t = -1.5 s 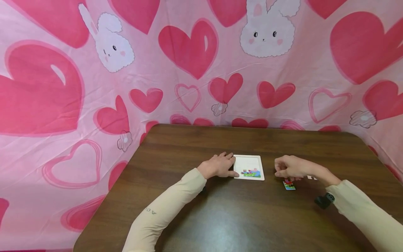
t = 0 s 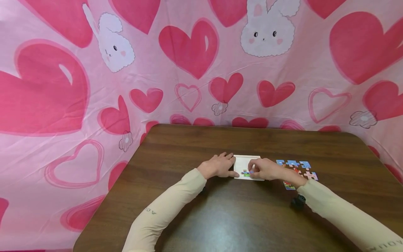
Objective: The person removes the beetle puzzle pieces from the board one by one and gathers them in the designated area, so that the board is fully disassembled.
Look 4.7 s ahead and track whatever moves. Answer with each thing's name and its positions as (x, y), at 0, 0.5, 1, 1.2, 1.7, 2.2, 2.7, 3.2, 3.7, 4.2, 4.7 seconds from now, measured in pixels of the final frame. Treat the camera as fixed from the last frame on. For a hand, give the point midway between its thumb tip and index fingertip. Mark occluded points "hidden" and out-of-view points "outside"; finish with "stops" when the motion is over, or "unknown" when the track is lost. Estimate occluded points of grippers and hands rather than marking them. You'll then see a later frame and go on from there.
green and purple puzzle piece: (246, 173) (246, 173) (247, 173) (247, 173) (247, 173) (247, 171) (257, 172) (270, 174) (284, 178) (298, 185) (301, 188)
right hand: (252, 175) (251, 176) (252, 176) (252, 175) (252, 174) (253, 173) (264, 174) (276, 174) (289, 177) (302, 183) (305, 186)

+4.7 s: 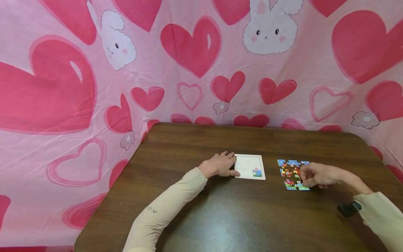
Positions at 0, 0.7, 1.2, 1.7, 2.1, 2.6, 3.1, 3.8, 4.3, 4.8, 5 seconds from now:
blue, green and pink corner puzzle piece: (258, 172) (258, 172) (258, 172) (258, 172) (258, 172) (256, 173) (256, 172) (263, 172) (281, 174) (299, 176) (307, 180)
right hand: (307, 185) (303, 183) (284, 178) (267, 174) (262, 173) (259, 175) (259, 174) (267, 172) (286, 175) (304, 176) (311, 177)

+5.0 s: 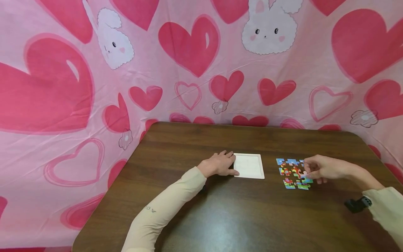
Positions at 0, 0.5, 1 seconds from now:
blue, green and pink corner puzzle piece: (307, 179) (316, 184) (318, 186)
right hand: (311, 177) (319, 182) (319, 185)

